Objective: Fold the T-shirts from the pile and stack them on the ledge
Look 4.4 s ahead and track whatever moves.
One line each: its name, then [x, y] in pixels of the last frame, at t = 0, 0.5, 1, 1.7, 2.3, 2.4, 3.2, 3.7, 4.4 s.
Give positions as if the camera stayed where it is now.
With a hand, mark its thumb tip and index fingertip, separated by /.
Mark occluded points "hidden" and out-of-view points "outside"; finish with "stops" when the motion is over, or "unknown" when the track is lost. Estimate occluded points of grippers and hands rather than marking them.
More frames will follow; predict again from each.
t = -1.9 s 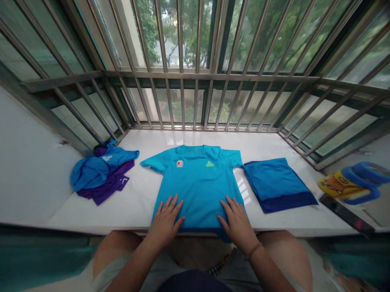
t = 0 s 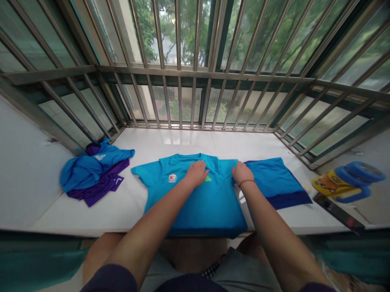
turquoise T-shirt with green logo: [195, 193] [195, 193] [194, 193] [188, 194] [187, 195] [187, 195] [188, 191] [194, 193] [194, 193]
left hand: [207, 172]/[204, 165] [205, 168]/[202, 158] [199, 164]/[201, 158] [142, 179]/[139, 183] [128, 181]/[129, 179] [129, 178]/[131, 175] [139, 160]/[136, 162] [148, 208]/[155, 208] [152, 200]/[157, 195]
right hand: [234, 168]/[237, 165] [237, 162]/[237, 163] [209, 173]/[210, 164] [200, 174]/[204, 166] [200, 174]/[204, 165] [200, 174]/[204, 165] [175, 167]/[177, 157] [182, 165]/[180, 158] [184, 164]/[181, 157]

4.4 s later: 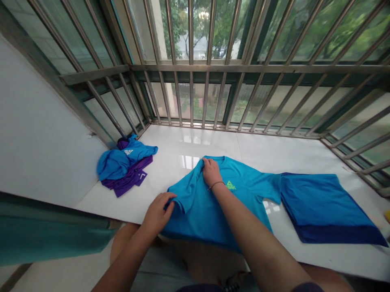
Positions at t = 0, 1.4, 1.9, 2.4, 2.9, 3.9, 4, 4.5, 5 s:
left hand: [172, 202]/[177, 198] [165, 187]/[172, 182] [165, 187]/[173, 183] [166, 187]/[172, 183] [167, 187]/[172, 183] [171, 187]/[172, 187] [171, 188]/[172, 188] [172, 188]/[172, 187] [169, 184]/[170, 187]
right hand: [206, 167]/[203, 159] [185, 195]/[189, 190] [190, 201]/[186, 199] [176, 209]/[176, 207] [185, 187]/[184, 192] [203, 160]/[206, 163] [204, 156]/[206, 160] [210, 155]/[212, 157] [268, 179]/[271, 178]

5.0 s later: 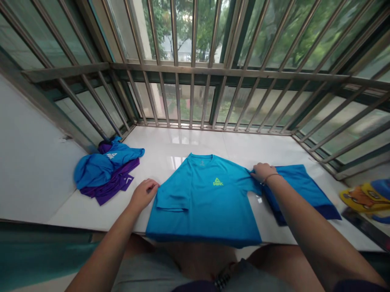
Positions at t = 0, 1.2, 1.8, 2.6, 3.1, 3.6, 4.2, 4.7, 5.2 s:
turquoise T-shirt with green logo: [204, 199] [202, 200] [202, 199] [204, 199] [201, 200] [199, 192] [202, 203] stops
left hand: [158, 185]/[159, 189] [215, 163]/[215, 156] [214, 163]/[216, 160] [196, 152]/[195, 149] [189, 156]/[185, 155] [187, 142]/[185, 142] [177, 191]/[178, 187] [174, 192]/[175, 193] [183, 171]/[180, 166]
right hand: [251, 173]/[254, 172] [219, 214]/[216, 209] [249, 195]/[244, 191] [228, 170]/[226, 170] [212, 156]/[213, 156] [218, 144]/[218, 144] [227, 195]/[225, 195] [226, 209]/[225, 210] [220, 169]/[221, 166]

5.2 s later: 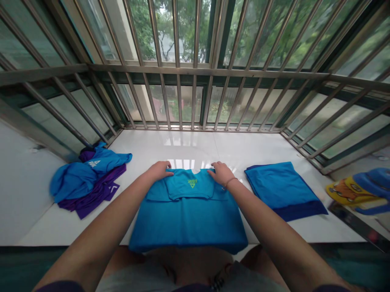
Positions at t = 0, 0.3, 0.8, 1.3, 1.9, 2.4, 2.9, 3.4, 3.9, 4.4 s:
turquoise T-shirt with green logo: [190, 208] [190, 207] [189, 206] [189, 214] [188, 217] [192, 218] [190, 217] [192, 215] stops
left hand: [172, 174]/[170, 170] [170, 172]/[166, 171] [163, 166]/[165, 166] [145, 225]/[148, 215] [135, 236]/[129, 232] [128, 230]/[130, 220] [144, 198]/[141, 202] [144, 201]/[140, 200] [147, 206]/[143, 204] [143, 196]/[143, 192]
right hand: [210, 171]/[212, 167] [213, 168]/[213, 169] [221, 171]/[217, 170] [231, 227]/[228, 222] [233, 248]/[233, 250] [250, 246]/[254, 256] [233, 216]/[235, 208] [234, 189]/[235, 194] [235, 185]/[234, 188] [234, 190]/[237, 197]

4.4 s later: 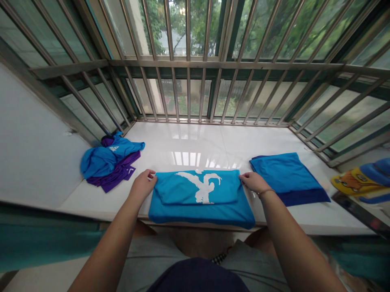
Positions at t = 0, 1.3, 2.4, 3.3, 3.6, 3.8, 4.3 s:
turquoise T-shirt with green logo: [199, 196] [200, 169] [209, 173] [186, 175] [188, 175] [197, 175] [281, 167]
left hand: [156, 177]/[156, 175] [163, 155]/[164, 155] [169, 174]/[169, 166] [167, 172]/[170, 170] [164, 171]/[165, 175] stops
right hand: [239, 177]/[241, 183] [241, 164]/[234, 162] [246, 169]/[249, 171] [197, 171]/[202, 168] [204, 174]/[207, 176] [212, 170]/[214, 172] [300, 153]/[308, 158]

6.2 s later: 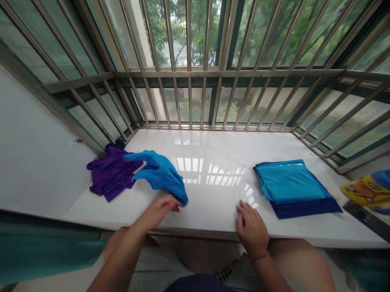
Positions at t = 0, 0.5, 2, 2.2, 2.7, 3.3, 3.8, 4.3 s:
blue T-shirt with white logo: [161, 173] [206, 201] [186, 236] [188, 245] [200, 261] [189, 239] [212, 242] [194, 193]
left hand: [174, 204]/[177, 205] [184, 206]/[185, 205] [178, 250]/[173, 232] [182, 272]/[183, 242] unknown
right hand: [239, 215]/[235, 207] [226, 217]/[223, 210] [203, 247]/[197, 240] [205, 260]/[201, 254] [201, 279]/[197, 252] [230, 238]/[221, 234] [289, 248]/[273, 233] [259, 109]/[261, 111]

